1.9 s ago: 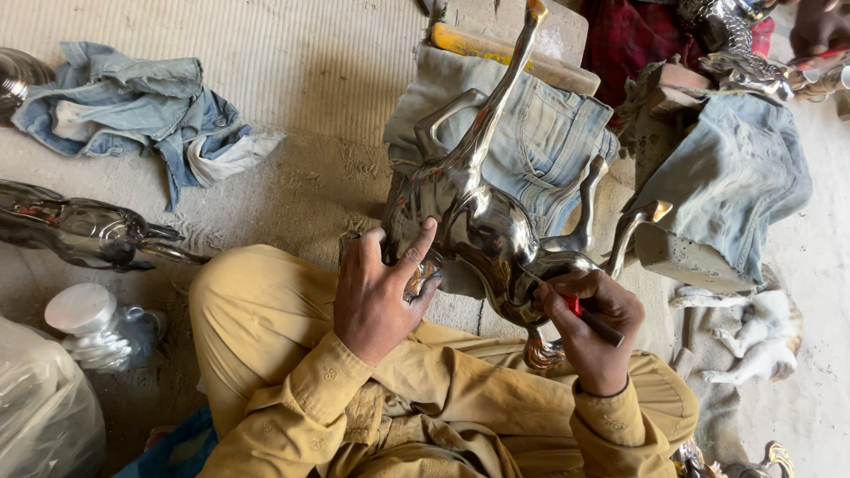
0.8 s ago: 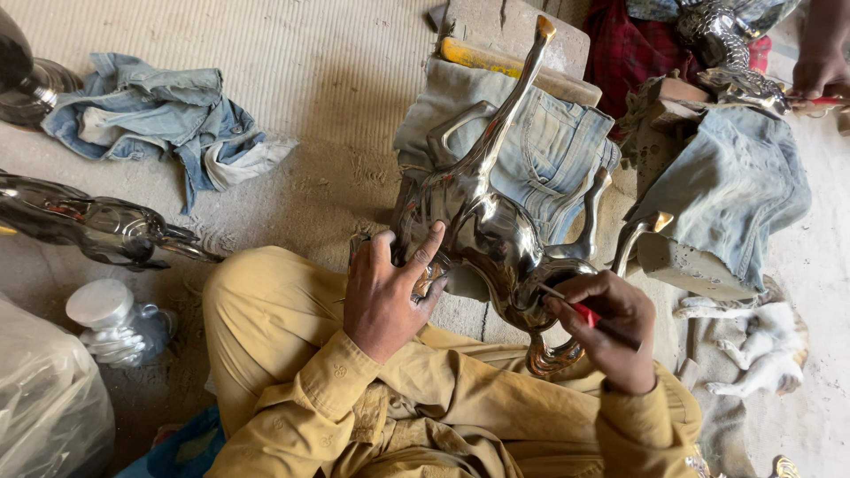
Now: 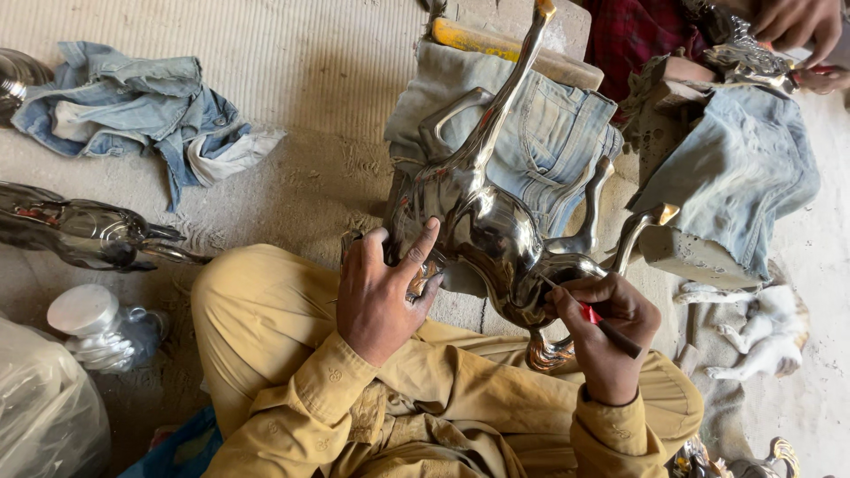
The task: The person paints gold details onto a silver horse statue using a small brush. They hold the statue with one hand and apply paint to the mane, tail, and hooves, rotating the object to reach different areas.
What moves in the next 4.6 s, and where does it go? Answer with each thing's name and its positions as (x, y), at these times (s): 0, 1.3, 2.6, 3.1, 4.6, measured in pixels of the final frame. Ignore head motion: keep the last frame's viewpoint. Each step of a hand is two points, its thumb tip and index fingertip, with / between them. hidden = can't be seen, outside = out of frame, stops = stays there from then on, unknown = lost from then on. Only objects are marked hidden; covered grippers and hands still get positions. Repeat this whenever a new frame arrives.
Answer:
small brush tool with red band: (591, 315) (583, 327) (578, 343) (579, 310) (561, 324)
right hand: (563, 289)/(570, 295) (550, 314)/(567, 318) (561, 314)/(571, 317) (556, 281)/(563, 294) (557, 330)/(538, 313)

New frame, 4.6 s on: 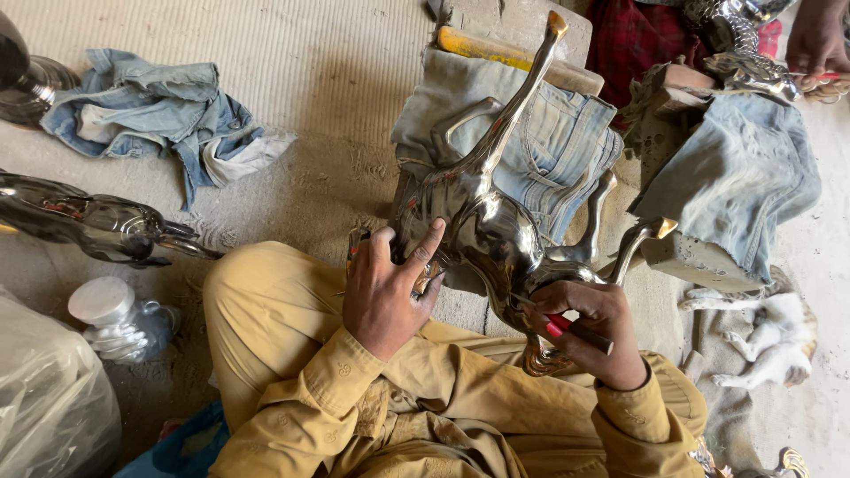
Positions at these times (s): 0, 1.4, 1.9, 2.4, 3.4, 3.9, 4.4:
small brush tool with red band: (560, 323) (593, 330) (592, 329) (588, 330) (585, 333) (583, 338) (566, 358)
right hand: (557, 328)/(538, 312) (569, 294)/(579, 307) (566, 298)/(573, 305) (562, 306)/(569, 311) (555, 314)/(564, 319) (555, 328)/(563, 332) (543, 331)/(550, 343)

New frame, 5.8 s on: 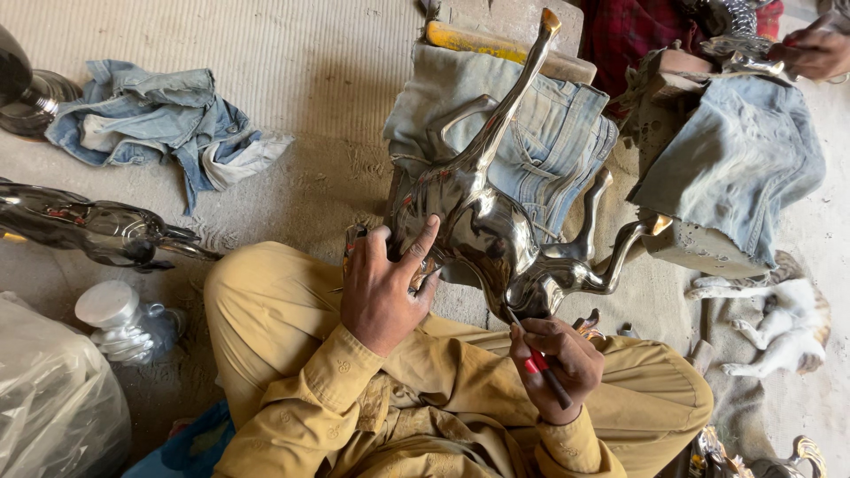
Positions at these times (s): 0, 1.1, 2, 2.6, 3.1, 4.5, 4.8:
small brush tool with red band: (538, 358) (544, 245) (515, 271) (495, 288) (521, 251) (502, 259) (497, 263)
right hand: (519, 331)/(532, 345) (518, 224)/(527, 232) (498, 258)/(509, 261) (480, 289)/(487, 281) (492, 231)/(502, 238) (480, 248)/(487, 248) (477, 254)/(483, 253)

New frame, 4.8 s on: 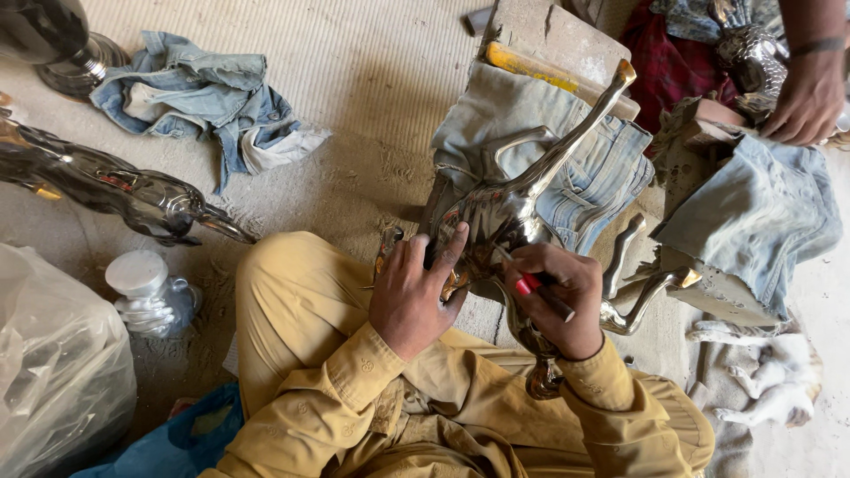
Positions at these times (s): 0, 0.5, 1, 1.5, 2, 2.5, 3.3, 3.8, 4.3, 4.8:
small brush tool with red band: (531, 281) (524, 291) (540, 284) (562, 273) (555, 274) (542, 280) (529, 290) (558, 285) (568, 279) (555, 288)
right hand: (512, 271)/(518, 270) (514, 297)/(510, 286) (521, 279)/(520, 274) (543, 244)/(553, 254) (537, 248)/(546, 258) (517, 265)/(527, 269) (519, 294)/(515, 278) (540, 258)/(546, 265) (547, 251)/(556, 264) (537, 270)/(543, 275)

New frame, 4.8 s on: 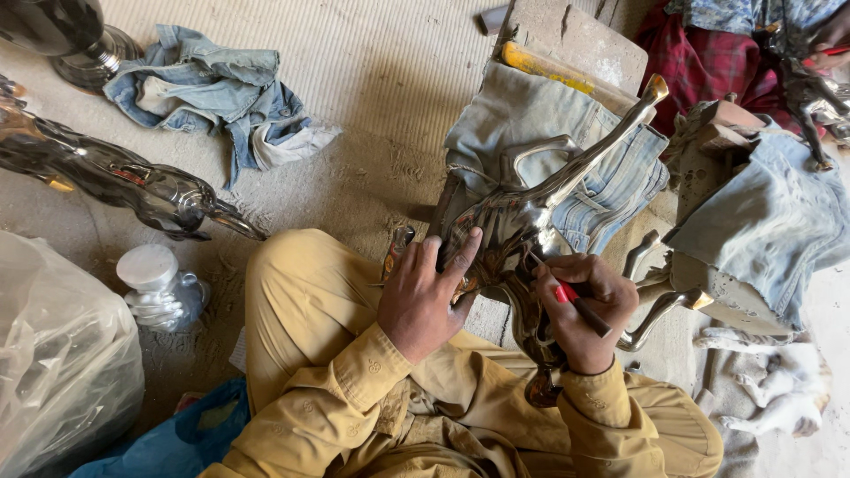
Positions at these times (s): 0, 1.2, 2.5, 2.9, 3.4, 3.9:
silver horse statue with gold mane: (523, 250) (524, 248) (507, 276) (529, 272) (492, 173) (434, 204)
small brush tool with red band: (567, 292) (527, 312) (634, 362) (683, 440) (581, 368) (537, 318)
left hand: (472, 295)/(476, 228) (469, 293)/(475, 226) (525, 287)/(563, 271) (527, 273)/(571, 258) (533, 146)/(472, 107) (487, 124)/(452, 78)
right hand: (549, 274)/(555, 279) (512, 309)/(519, 301) (620, 327)/(629, 344) (683, 401)/(690, 414) (566, 334)/(576, 344) (523, 297)/(530, 304)

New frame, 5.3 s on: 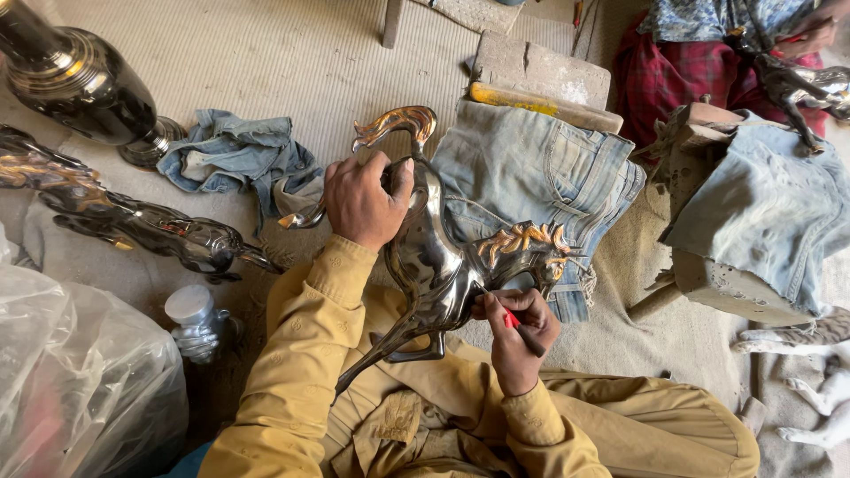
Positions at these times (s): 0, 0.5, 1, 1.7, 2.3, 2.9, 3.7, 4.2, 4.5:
right hand: (493, 296)/(498, 306) (490, 295)/(497, 301) (487, 306)/(497, 310) (490, 330)/(493, 329) (486, 318)/(498, 318) (489, 295)/(495, 289) (488, 300)/(498, 295) (488, 313)/(497, 307) (485, 322)/(495, 320)

